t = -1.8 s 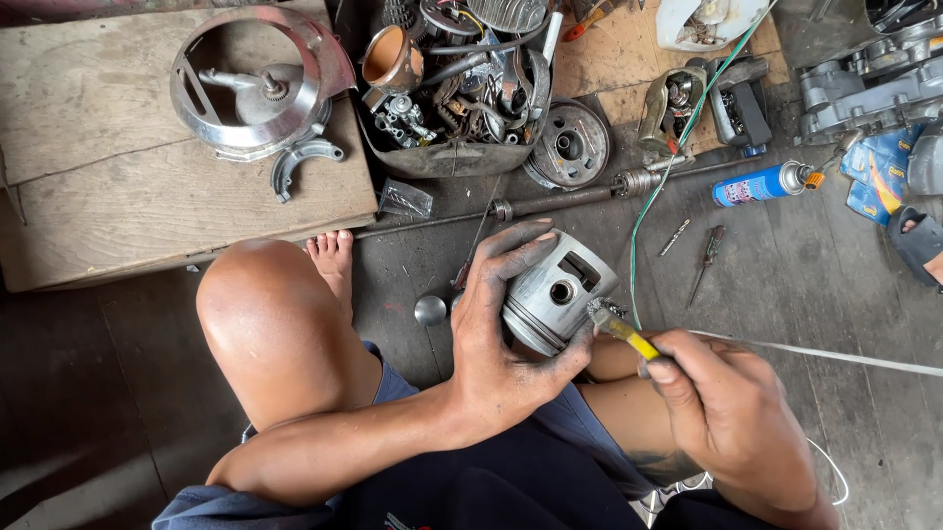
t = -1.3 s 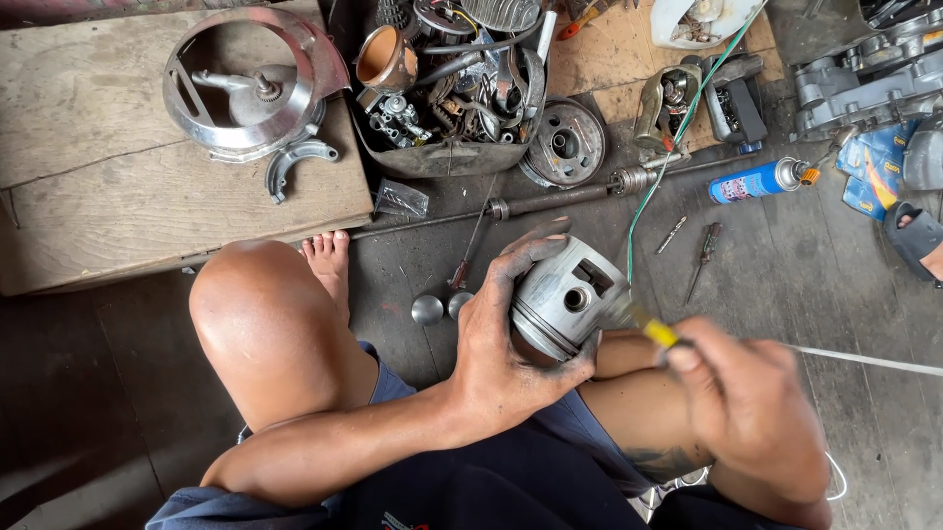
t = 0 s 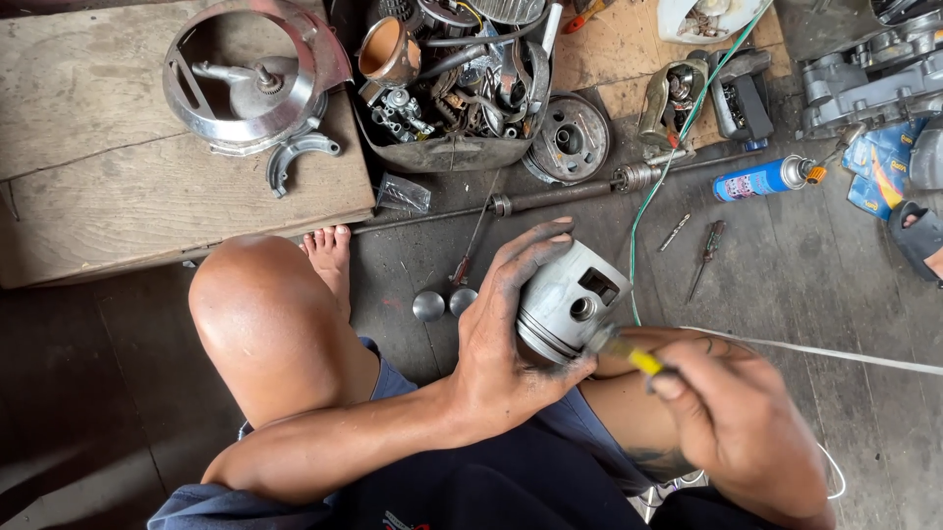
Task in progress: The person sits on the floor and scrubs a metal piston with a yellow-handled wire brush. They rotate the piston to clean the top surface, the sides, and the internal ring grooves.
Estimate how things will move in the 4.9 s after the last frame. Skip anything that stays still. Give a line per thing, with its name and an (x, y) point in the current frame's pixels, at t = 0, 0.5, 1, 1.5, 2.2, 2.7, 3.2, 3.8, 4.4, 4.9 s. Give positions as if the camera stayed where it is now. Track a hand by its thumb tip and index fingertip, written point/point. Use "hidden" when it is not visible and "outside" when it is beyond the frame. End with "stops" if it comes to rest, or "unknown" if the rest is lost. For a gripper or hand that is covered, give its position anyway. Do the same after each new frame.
silver metal piston: (572, 302) (581, 313) (585, 309) (603, 309) (598, 314) (587, 316) (587, 307) (584, 322) (538, 330) (538, 338)
yellow-handled wire brush: (644, 362) (677, 350) (670, 360) (665, 357) (659, 363) (704, 392) (645, 356) (761, 371) (661, 378) (634, 379)
left hand: (603, 350)/(563, 246) (595, 342)/(572, 252) (550, 313)/(578, 268) (592, 307)/(607, 272) (580, 318)/(600, 281) (556, 310)/(588, 269) (582, 306)/(592, 270) (582, 372)/(587, 270) (555, 271)/(567, 281) (569, 277)/(530, 307)
right hand: (660, 383)/(651, 372) (696, 373)/(675, 369) (686, 377)/(673, 377) (680, 375)/(667, 375) (675, 377)/(629, 342) (731, 408)/(718, 429) (662, 375)/(642, 356) (787, 392)/(755, 401) (681, 393)/(669, 401) (654, 385)/(623, 373)

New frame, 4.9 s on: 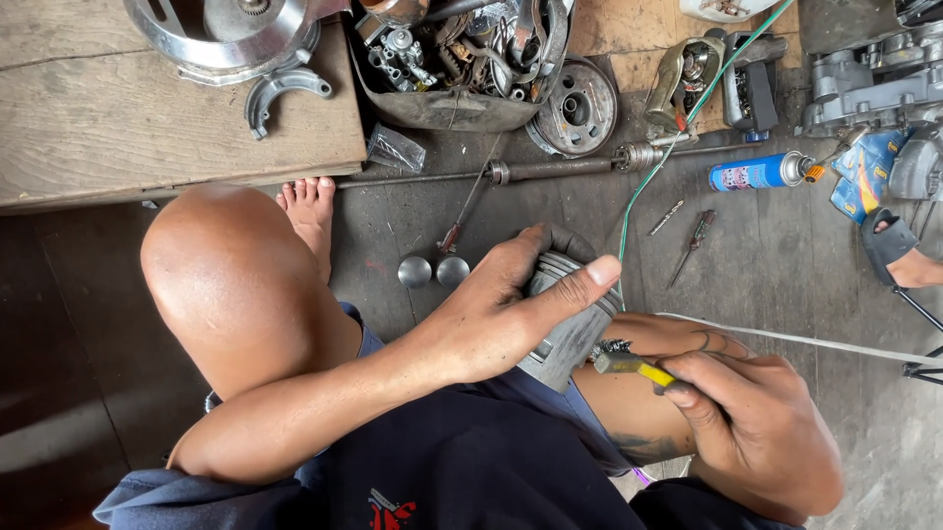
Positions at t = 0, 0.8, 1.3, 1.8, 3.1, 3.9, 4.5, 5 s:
silver metal piston: (566, 327) (561, 300) (565, 289) (578, 262) (639, 287) (605, 287) (603, 273) (590, 260)
yellow-handled wire brush: (654, 374) (636, 357) (641, 339) (723, 361) (700, 356) (666, 391) (658, 362) (653, 342)
left hand: (611, 264)/(557, 291) (593, 231)/(576, 254) (558, 206)/(562, 243) (550, 192)/(552, 222) (621, 304)/(635, 273) (599, 254)/(632, 212) (622, 273)/(619, 190) (594, 250)/(591, 172)
right hand: (679, 384)/(640, 366) (650, 372)/(610, 348) (656, 351)/(658, 379) (743, 401)/(694, 370) (690, 378)/(680, 364) (681, 422)/(663, 368) (641, 358)/(638, 336) (640, 352)/(639, 332)

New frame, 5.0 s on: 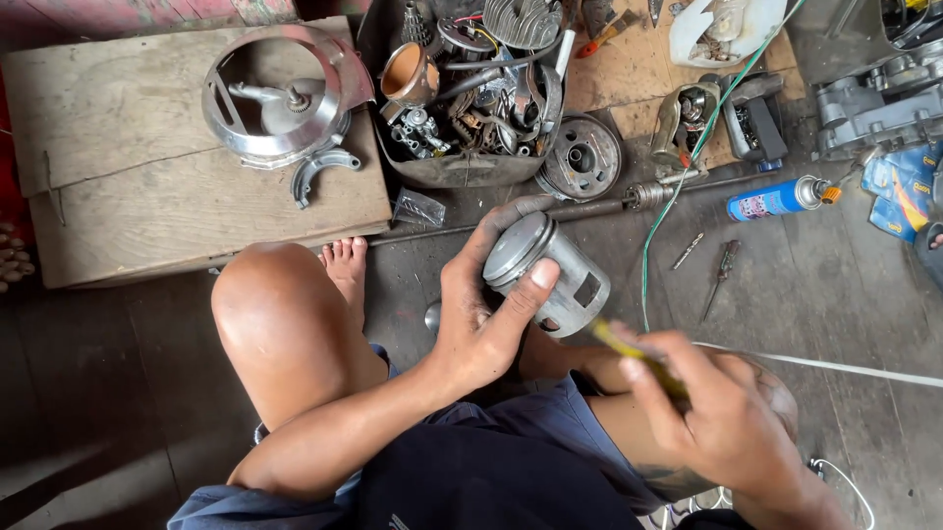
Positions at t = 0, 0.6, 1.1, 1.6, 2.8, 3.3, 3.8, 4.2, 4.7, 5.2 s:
silver metal piston: (551, 277) (550, 274) (541, 270) (543, 272) (546, 270) (536, 263) (518, 252) (509, 250) (501, 238) (516, 247)
yellow-handled wire brush: (642, 358) (602, 356) (576, 339) (605, 319) (606, 320) (618, 328) (621, 322) (631, 309) (611, 306) (587, 311)
left hand: (548, 266)/(549, 206) (547, 259)/(544, 207) (537, 242)/(538, 213) (530, 243)/(536, 207) (531, 245)/(539, 206) (520, 230)/(529, 226) (501, 217)/(507, 238) (490, 212)/(501, 228) (485, 204)/(497, 174) (499, 214)/(508, 184)
right hand: (630, 368)/(630, 349) (604, 376)/(592, 353) (604, 378)/(586, 348) (630, 360)/(620, 328) (628, 360)/(623, 337) (631, 348)/(615, 315) (641, 346)/(612, 310) (650, 343)/(645, 292) (634, 338)/(627, 301) (628, 347)/(606, 327)

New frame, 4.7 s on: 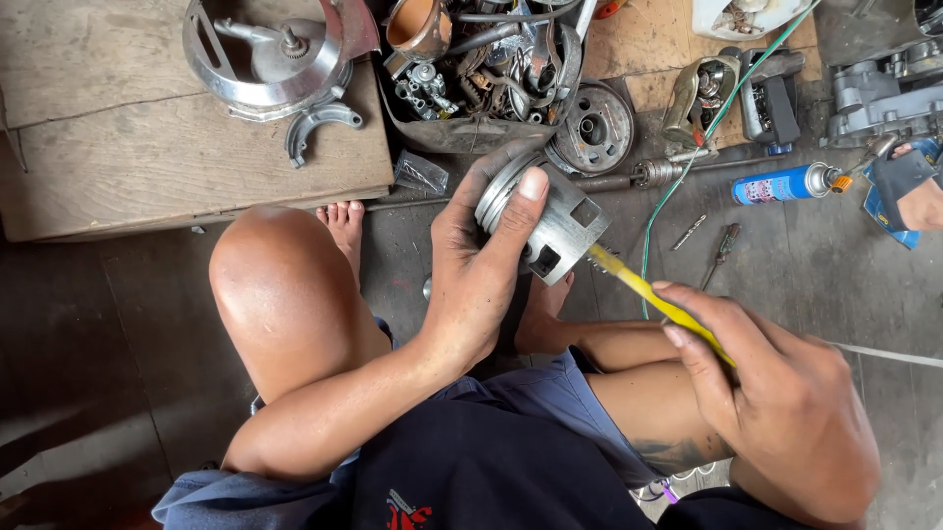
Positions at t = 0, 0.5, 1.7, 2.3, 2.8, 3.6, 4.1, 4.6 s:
silver metal piston: (547, 219) (561, 229) (573, 241) (557, 224) (548, 222) (549, 224) (546, 246) (534, 243)
yellow-handled wire brush: (651, 296) (623, 300) (628, 324) (660, 290) (622, 318) (643, 290) (616, 311) (608, 310)
left hand: (535, 181)/(544, 144) (548, 193)/(554, 157) (554, 207)/(571, 161) (519, 189)/(531, 153) (496, 184)/(524, 168) (551, 201)/(549, 209) (551, 224)/(539, 177) (537, 210)/(536, 198)
right hand: (674, 332)/(670, 292) (666, 341)/(645, 318) (668, 359)/(660, 338) (689, 332)/(687, 319) (664, 354)/(662, 349) (673, 318)/(666, 313) (656, 341)/(641, 330) (672, 351)/(635, 323)

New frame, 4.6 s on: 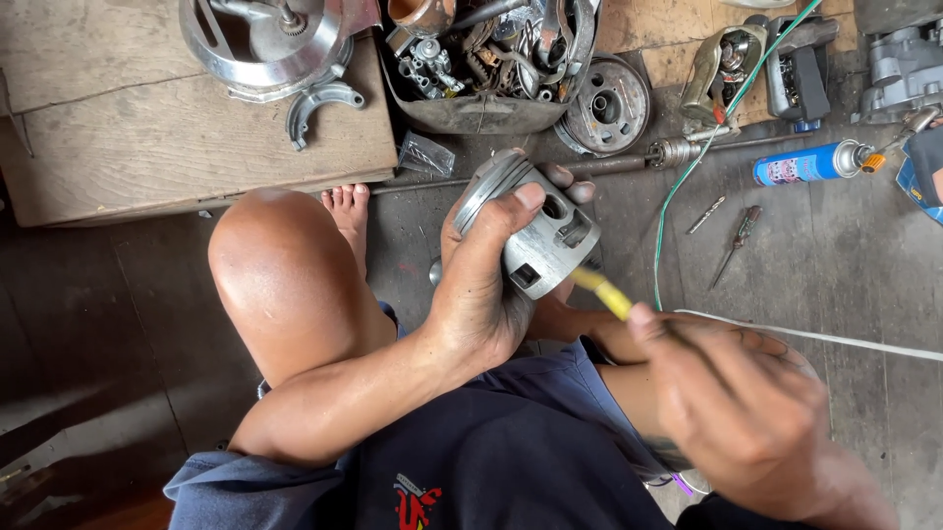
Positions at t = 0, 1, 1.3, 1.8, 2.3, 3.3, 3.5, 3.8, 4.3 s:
silver metal piston: (533, 228) (567, 229) (550, 237) (547, 247) (549, 245) (547, 233) (551, 227) (537, 220) (542, 235)
yellow-handled wire brush: (613, 299) (626, 280) (630, 300) (604, 332) (639, 306) (627, 309) (630, 291) (614, 294) (603, 322)
left hand: (537, 192)/(537, 179) (546, 171)/(553, 145) (531, 181)/(540, 151) (526, 193)/(544, 162) (529, 198)/(544, 164) (507, 168)/(562, 173) (541, 157)/(556, 174) (508, 146)/(541, 161) (508, 166)/(572, 181)
right hand: (681, 344)/(642, 313) (667, 328)/(645, 302) (668, 337)/(662, 329) (656, 364)/(638, 345) (686, 347)/(678, 342) (669, 344)/(665, 342) (671, 328)/(666, 323) (636, 323)/(637, 318) (658, 356)/(643, 352)

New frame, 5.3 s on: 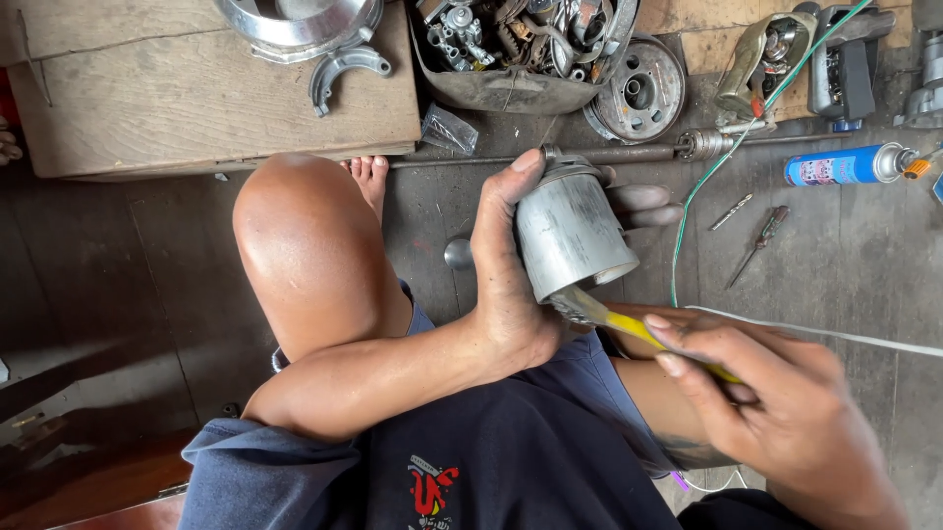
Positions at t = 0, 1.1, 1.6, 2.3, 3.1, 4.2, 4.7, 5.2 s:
silver metal piston: (572, 231) (573, 239) (585, 241) (592, 229) (596, 216) (598, 211) (599, 213) (605, 216)
yellow-handled wire brush: (637, 330) (625, 320) (644, 311) (615, 298) (622, 289) (632, 276) (625, 270) (629, 277)
left hand: (529, 157)/(617, 188) (554, 207)/(585, 160) (568, 203)/(599, 170) (610, 168)/(615, 180) (620, 164)/(603, 171) (613, 147)/(588, 203) (614, 142)/(595, 201) (619, 146)/(603, 208)
right hand: (670, 360)/(671, 351) (645, 352)/(637, 328) (655, 333)/(653, 310) (656, 333)/(639, 317) (649, 320)/(631, 286) (674, 320)/(650, 294) (667, 331)/(639, 277) (656, 341)/(647, 288)

